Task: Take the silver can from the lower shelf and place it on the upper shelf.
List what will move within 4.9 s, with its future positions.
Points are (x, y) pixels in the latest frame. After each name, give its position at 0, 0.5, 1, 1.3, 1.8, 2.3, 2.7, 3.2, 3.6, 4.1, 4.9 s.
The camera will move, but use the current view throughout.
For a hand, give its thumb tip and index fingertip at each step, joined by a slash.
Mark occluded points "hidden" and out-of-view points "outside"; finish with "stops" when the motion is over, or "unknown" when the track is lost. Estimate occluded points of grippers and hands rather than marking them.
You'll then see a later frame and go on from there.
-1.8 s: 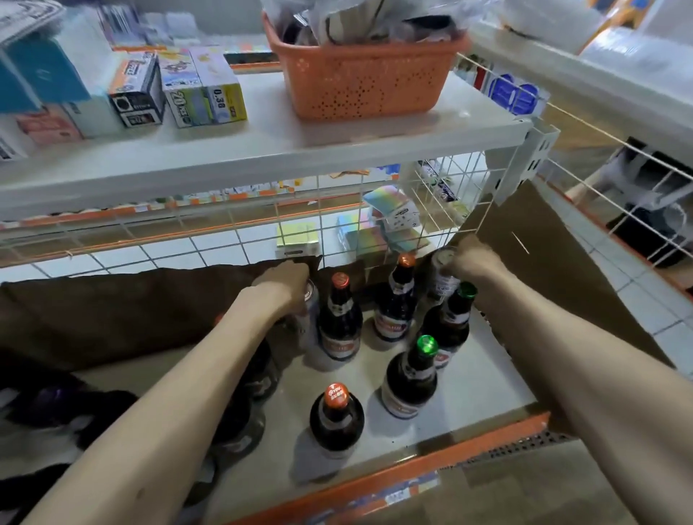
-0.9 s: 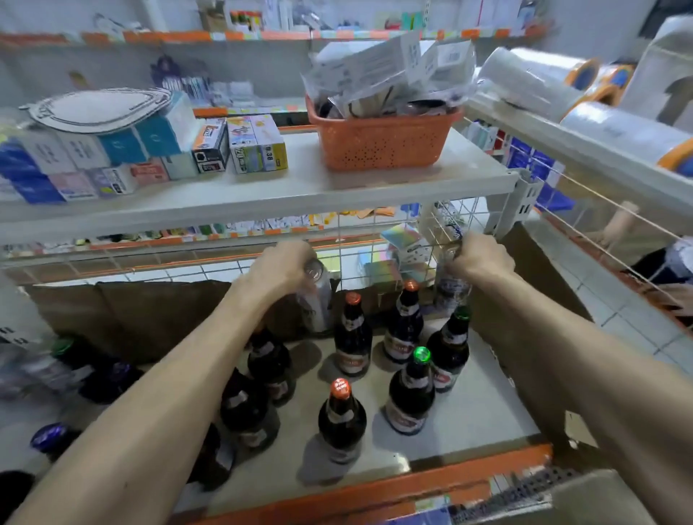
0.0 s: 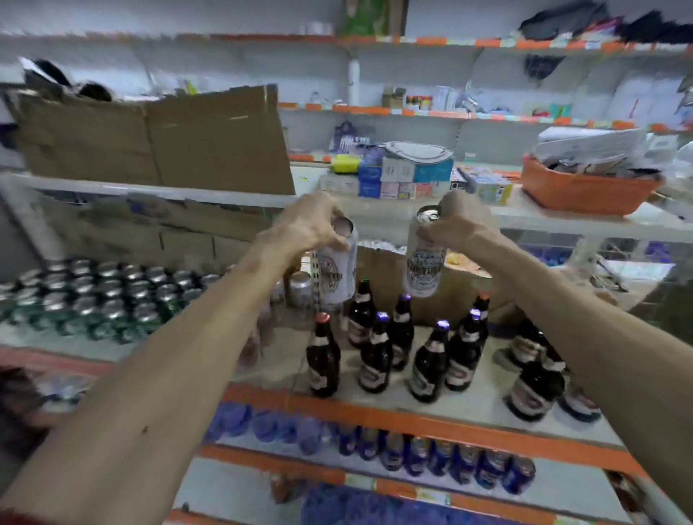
silver beer can: (337, 262) (218, 299) (232, 279) (269, 280) (281, 311) (285, 317) (286, 319) (289, 317) (289, 318) (288, 318) (284, 316)
silver beer can: (426, 253) (282, 290) (286, 277) (308, 279) (315, 312) (319, 322) (319, 326) stops
left hand: (352, 249)/(345, 229) (220, 282)/(216, 262) (228, 260)/(234, 238) (267, 262)/(269, 245) (287, 295)/(277, 285) (289, 301)/(278, 293) (287, 304)/(282, 297) (286, 307)/(294, 290) (289, 300)/(282, 294) (287, 299)/(281, 294) (303, 284)/(303, 278)
right hand: (420, 231)/(439, 230) (265, 265)/(278, 264) (259, 251)/(278, 251) (289, 253)/(303, 254) (305, 291)/(312, 281) (311, 304)/(318, 295) (308, 309)/(319, 300) (304, 308)/(319, 298) (313, 307)/(320, 298) (311, 308)/(323, 297) (327, 280)/(336, 272)

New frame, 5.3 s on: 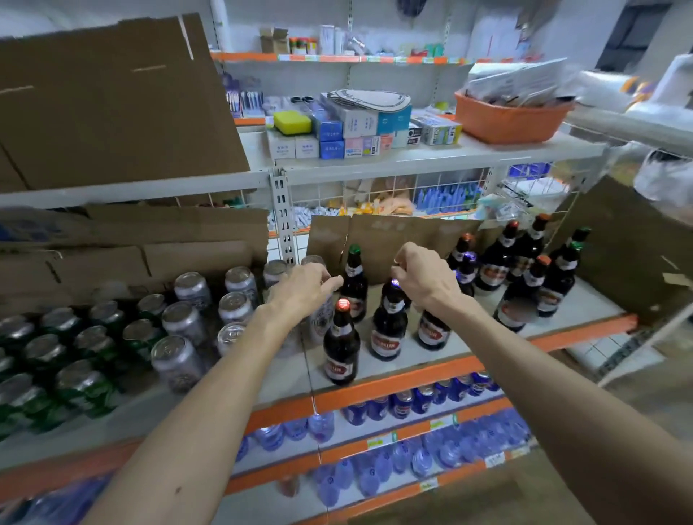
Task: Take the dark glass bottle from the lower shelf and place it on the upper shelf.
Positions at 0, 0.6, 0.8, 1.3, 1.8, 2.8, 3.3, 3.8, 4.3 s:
dark glass bottle with green cap: (352, 287) (352, 287) (352, 287) (354, 286) (355, 284) (351, 265) (345, 274) (342, 277) (348, 276)
dark glass bottle with blue cap: (401, 283) (401, 283) (401, 283) (400, 291) (398, 288) (387, 260) (385, 268) stops
left hand: (341, 278)/(329, 286) (373, 286)/(351, 282) (360, 279)/(344, 274) (363, 266)/(349, 249) (366, 262)/(360, 254) (357, 238)/(349, 236) (355, 245)/(345, 246) (350, 249)/(344, 237) (358, 248)/(350, 239)
right hand: (395, 267)/(400, 261) (425, 272)/(434, 268) (421, 267)/(428, 260) (402, 275)/(412, 265) (402, 269)/(410, 259) (392, 239)/(398, 235) (391, 244)/(392, 239) (389, 238)/(394, 234) (389, 242)/(389, 235)

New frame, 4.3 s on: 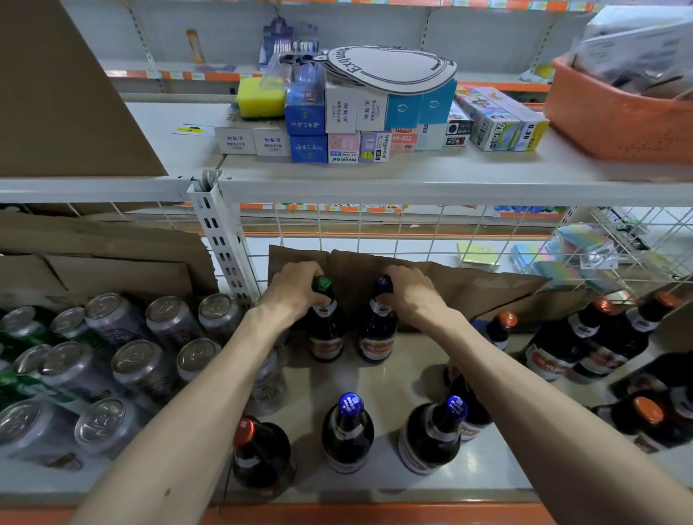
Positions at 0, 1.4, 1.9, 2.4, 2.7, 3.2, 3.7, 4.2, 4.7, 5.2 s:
dark glass bottle with green cap: (325, 323) (324, 306) stops
dark glass bottle with blue cap: (377, 323) (379, 305) stops
dark glass bottle with orange cap: (261, 457) (261, 457) (261, 457) (261, 457) (264, 456) (314, 374) (314, 365) (318, 372) (318, 370) (319, 367)
dark glass bottle with blue cap: (348, 434) (348, 434) (348, 434) (342, 437) (342, 434) (383, 366) (378, 371) (378, 375) (376, 375) (376, 381)
left hand: (329, 302)/(321, 286) (291, 342)/(288, 336) outside (249, 482)/(243, 448) (263, 472)/(254, 445) (327, 369)/(295, 364) (326, 353)/(300, 351) (332, 364)/(305, 360) (331, 363)/(305, 350) (331, 360)/(301, 345)
right hand: (381, 298)/(385, 285) (385, 367)/(372, 346) outside (322, 451)/(356, 432) (334, 425)/(353, 420) (385, 345)/(400, 338) (385, 349)/(395, 345) (385, 351)/(392, 344) (382, 352)/(396, 343) (385, 354)/(399, 349)

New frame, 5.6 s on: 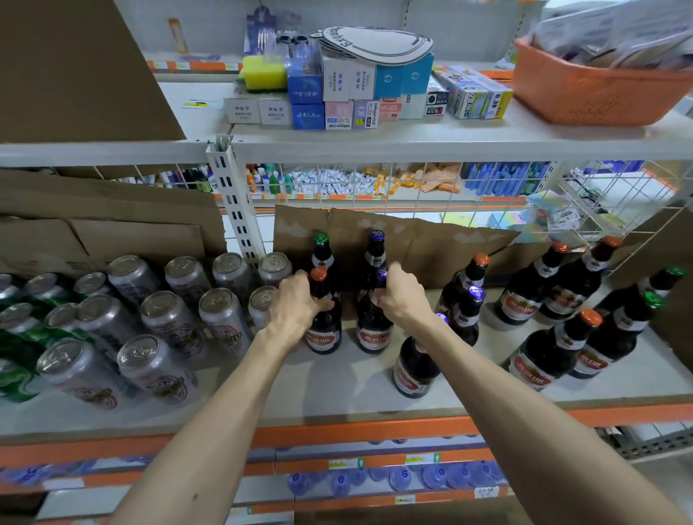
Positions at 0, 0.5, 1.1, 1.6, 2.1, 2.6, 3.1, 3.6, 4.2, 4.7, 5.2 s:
dark glass bottle with blue cap: (374, 314) (373, 315) (371, 315) (370, 314) (398, 319) stops
dark glass bottle with blue cap: (417, 362) (417, 362) (417, 362) (417, 362) (417, 362) (417, 362) (431, 363) (390, 369) (312, 379) (324, 372) (324, 373)
dark glass bottle with blue cap: (465, 318) (465, 318) (465, 318) (465, 318) (465, 318) (465, 318) (450, 332) (432, 332) (379, 354) (386, 362) (385, 363)
left hand: (335, 304)/(309, 292) (334, 305)/(308, 292) (334, 298)/(304, 288) (343, 300)/(306, 278) (443, 252)/(434, 247) (474, 299)/(456, 295) (446, 351)/(442, 335) (394, 346)/(391, 343) (323, 346)/(305, 359) (337, 350)/(320, 343) (335, 357)/(325, 334)
right hand: (380, 293)/(391, 282) (379, 294)/(391, 284) (380, 292)/(393, 285) (370, 288)/(392, 276) (530, 250)/(530, 251) (527, 288)/(534, 283) (465, 308)/(470, 296) (445, 304)/(460, 309) (383, 330)/(396, 333) (391, 341)/(397, 331) (386, 347)/(397, 336)

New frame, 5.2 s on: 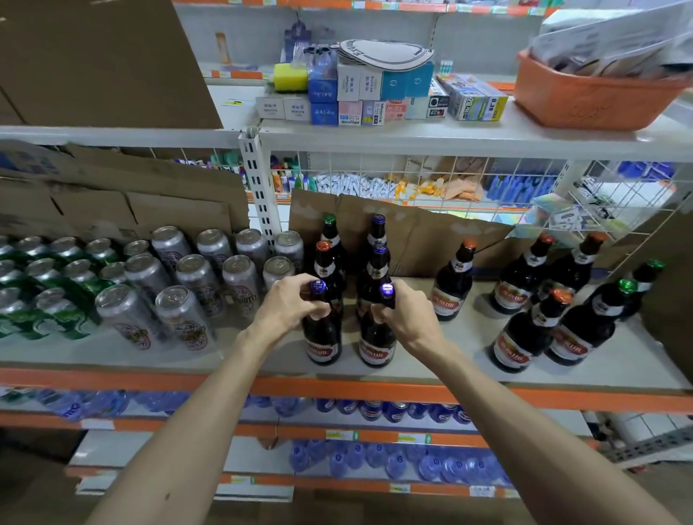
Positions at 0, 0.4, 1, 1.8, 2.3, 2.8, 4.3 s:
dark glass bottle with blue cap: (322, 327) (323, 326) (322, 327) (321, 328) (315, 312) stops
dark glass bottle with orange cap: (453, 283) (453, 283) (453, 283) (453, 283) (453, 283) (453, 283) (451, 253)
dark glass bottle with orange cap: (520, 276) (520, 276) (520, 276) (520, 276) (520, 276) (520, 276) (500, 261)
left hand: (330, 311)/(324, 293) (334, 308)/(320, 294) (329, 310)/(321, 293) (327, 312)/(320, 296) (357, 284)/(344, 263) (484, 261)/(479, 255) (457, 227)/(446, 220)
right hand: (375, 307)/(386, 300) (385, 309)/(385, 296) (381, 309)/(384, 294) (380, 310)/(385, 294) (384, 292)/(400, 282) (608, 267)/(603, 272) (517, 228)/(517, 226)

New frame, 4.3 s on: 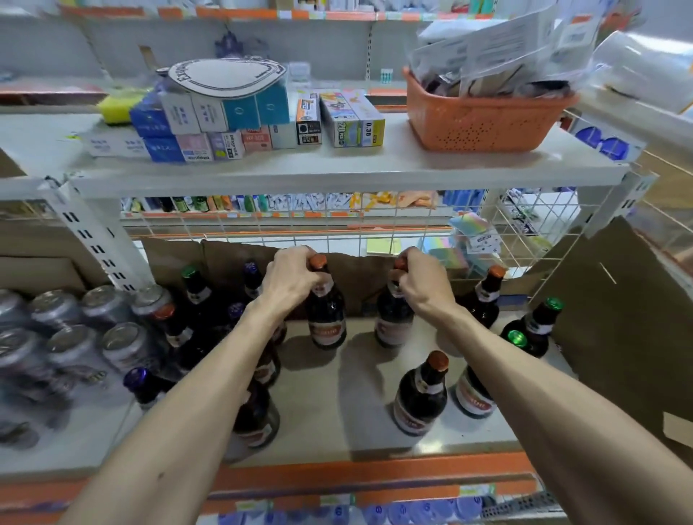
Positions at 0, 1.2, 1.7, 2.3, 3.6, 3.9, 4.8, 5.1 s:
dark glass bottle with orange cap: (325, 306) (310, 301) (316, 303) stops
dark glass bottle with orange cap: (394, 305) (360, 299) (360, 301) stops
left hand: (330, 276)/(320, 267) (316, 278)/(307, 266) (321, 281)/(312, 268) (321, 279)/(312, 268) (337, 267)/(318, 245) (457, 258)/(441, 251) (503, 295)/(492, 266) (500, 294)/(497, 279)
right hand: (402, 271)/(402, 268) (366, 269)/(365, 264) (366, 274)/(367, 268) (364, 271)/(369, 265) (391, 262)/(402, 243) (506, 259)/(508, 253) (552, 311)/(566, 312) (549, 312)/(561, 312)

